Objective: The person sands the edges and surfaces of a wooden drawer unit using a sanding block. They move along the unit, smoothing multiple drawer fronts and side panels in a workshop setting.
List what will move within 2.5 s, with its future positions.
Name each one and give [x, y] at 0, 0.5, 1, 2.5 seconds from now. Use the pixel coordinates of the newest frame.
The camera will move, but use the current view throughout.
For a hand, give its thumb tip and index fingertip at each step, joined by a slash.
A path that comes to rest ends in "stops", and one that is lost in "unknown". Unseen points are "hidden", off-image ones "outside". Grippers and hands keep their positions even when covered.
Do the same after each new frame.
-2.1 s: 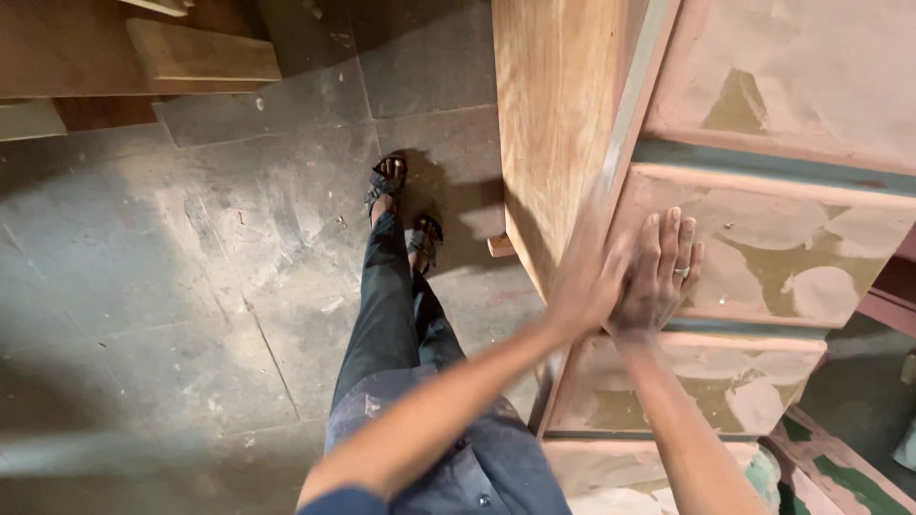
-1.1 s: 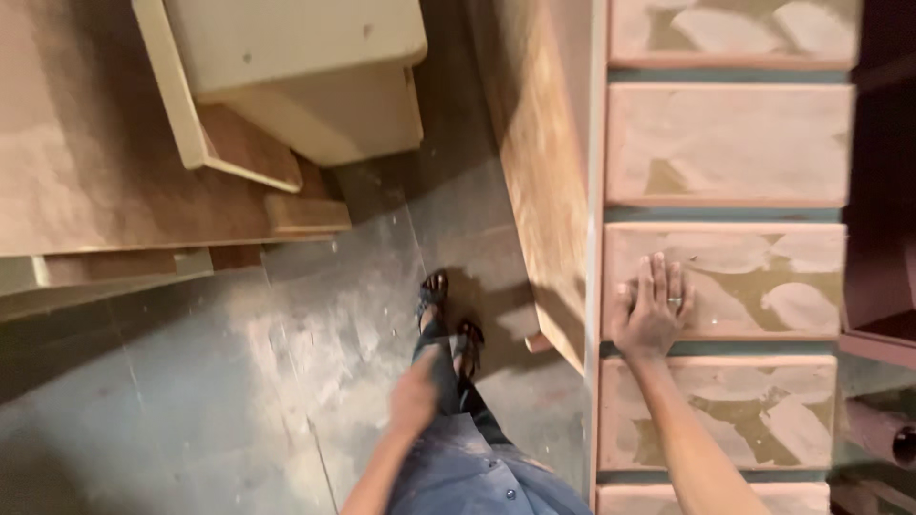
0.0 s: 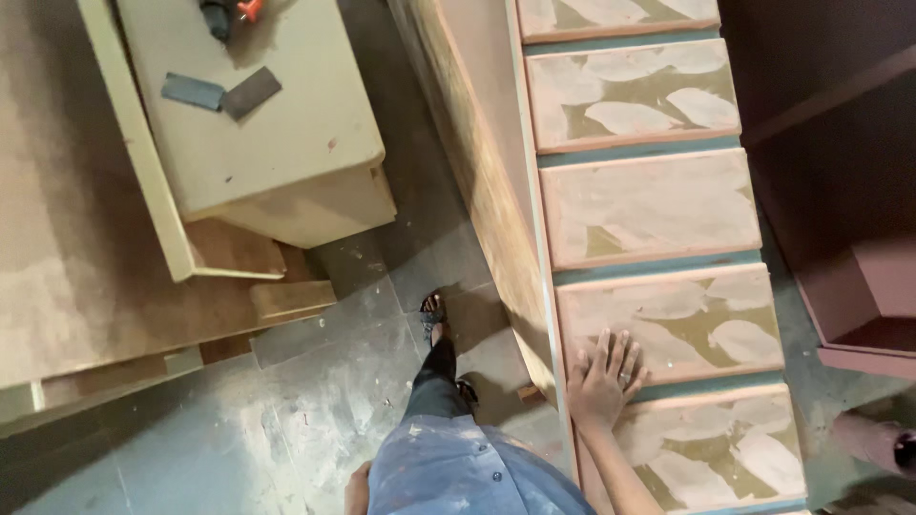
small folded gray sandpaper piece: [374, 416] [386, 362] [379, 351] hidden
left hand: [389, 448]/[385, 437] [383, 358]/[387, 347] [378, 340]/[383, 329] unknown
right hand: [582, 354]/[608, 330] [575, 315]/[610, 303] [573, 302]/[612, 291] unknown

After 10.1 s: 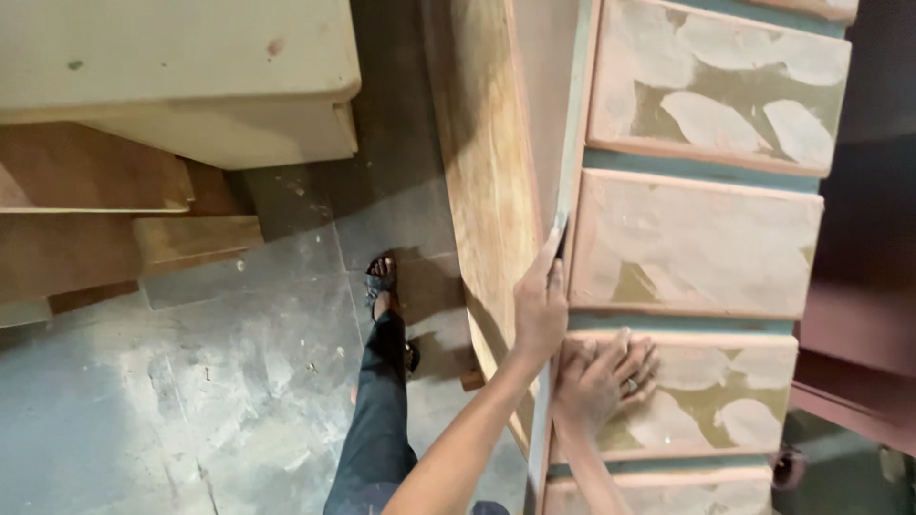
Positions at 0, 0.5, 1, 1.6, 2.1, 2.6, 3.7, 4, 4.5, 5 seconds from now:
small folded gray sandpaper piece: [558, 233] [548, 300] [556, 286] [553, 291] [554, 267] [557, 239] [554, 269] [556, 260] [553, 298] [551, 297]
left hand: [557, 278]/[556, 249] [546, 315]/[547, 290] [545, 307]/[547, 282] [558, 292]/[555, 270] [552, 279]/[555, 254] [556, 265]/[557, 238] [557, 302]/[553, 270] [555, 289]/[555, 255] [550, 320]/[551, 284] [549, 314]/[546, 279]

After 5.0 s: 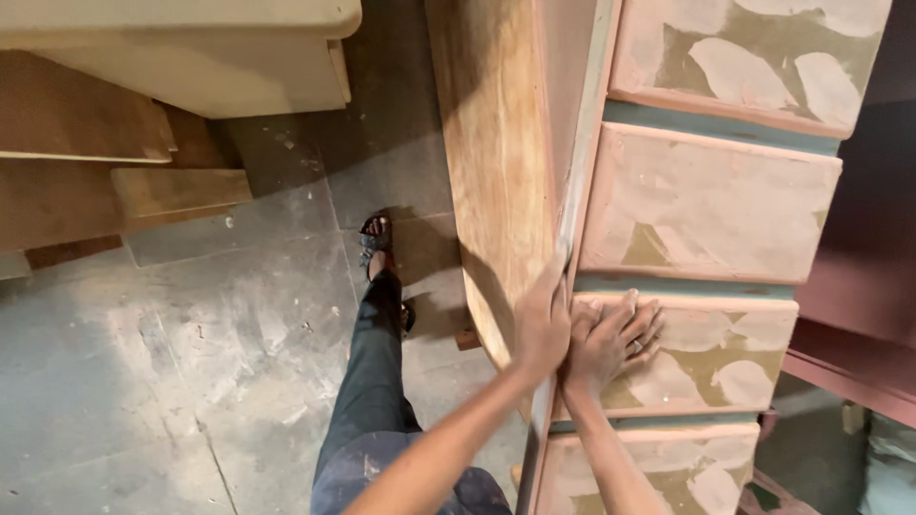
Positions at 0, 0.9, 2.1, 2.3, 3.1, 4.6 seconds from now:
small folded gray sandpaper piece: [565, 257] [574, 205] [545, 320] [540, 366] [577, 200] hidden
left hand: [562, 275]/[560, 239] [579, 253]/[574, 217] [557, 380]/[541, 340] [554, 415]/[541, 368] [584, 236]/[569, 192] [625, 130]/[601, 89]
right hand: [595, 302]/[636, 291] [600, 307]/[629, 292] [591, 311]/[626, 291] [587, 308]/[625, 289] [660, 101]/[697, 61] [651, 98]/[690, 64]

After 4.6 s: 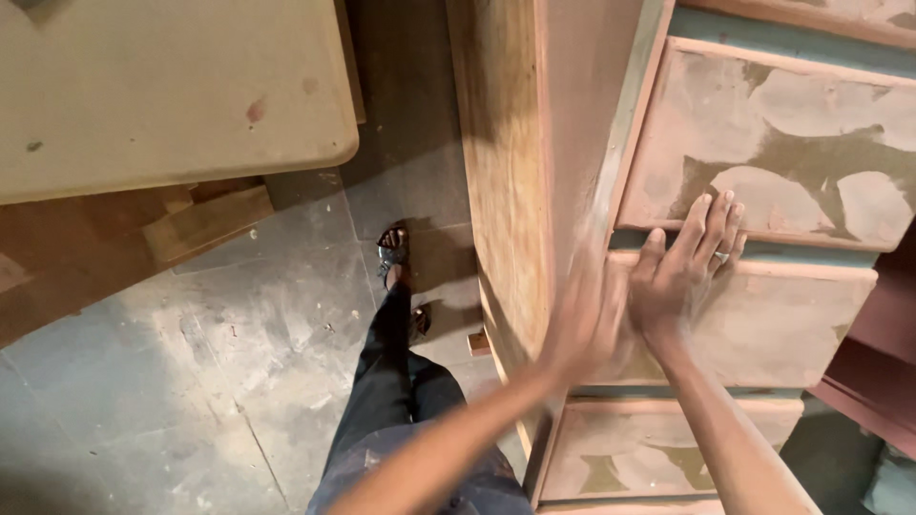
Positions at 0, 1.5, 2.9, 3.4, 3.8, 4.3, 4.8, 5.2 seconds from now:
small folded gray sandpaper piece: hidden [609, 167] [578, 263] [574, 294] [571, 300] [585, 253] [600, 203] [624, 110]
left hand: [619, 286]/[599, 234] [613, 254]/[606, 215] [601, 319]/[577, 265] [597, 342]/[576, 292] [597, 345]/[574, 291] [606, 350]/[585, 294] [628, 275]/[600, 215] [651, 149]/[640, 102]
right hand: [657, 228]/[704, 193] [655, 229]/[706, 196] [657, 220]/[705, 184] [657, 225]/[709, 188] [657, 222]/[706, 185] [657, 222]/[704, 187] [654, 229]/[705, 194] [666, 205]/[712, 182]

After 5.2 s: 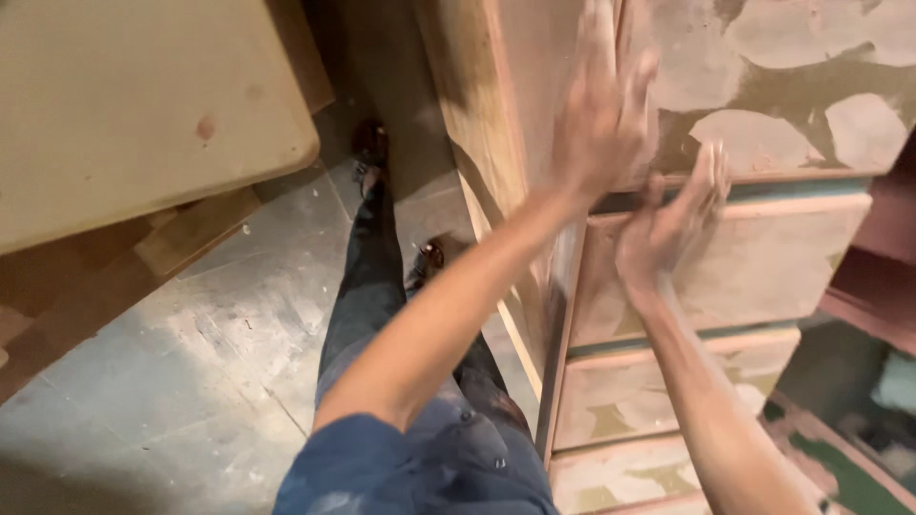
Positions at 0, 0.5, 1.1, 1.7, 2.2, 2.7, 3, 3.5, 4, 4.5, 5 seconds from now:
small folded gray sandpaper piece: [607, 80] outside [614, 45] [597, 149] [602, 137] [598, 145] hidden hidden hidden [584, 146] [587, 129]
left hand: [640, 117]/[625, 68] [652, 61]/[618, 1] [649, 132]/[615, 78] [632, 203]/[594, 140] [629, 183]/[604, 117] [629, 183]/[599, 127] [637, 148]/[607, 84] [646, 66]/[611, 2] [638, 108]/[608, 48] [603, 188]/[585, 133] [608, 167]/[596, 113]
right hand: [660, 172]/[708, 142] outside outside outside outside outside outside outside outside outside outside

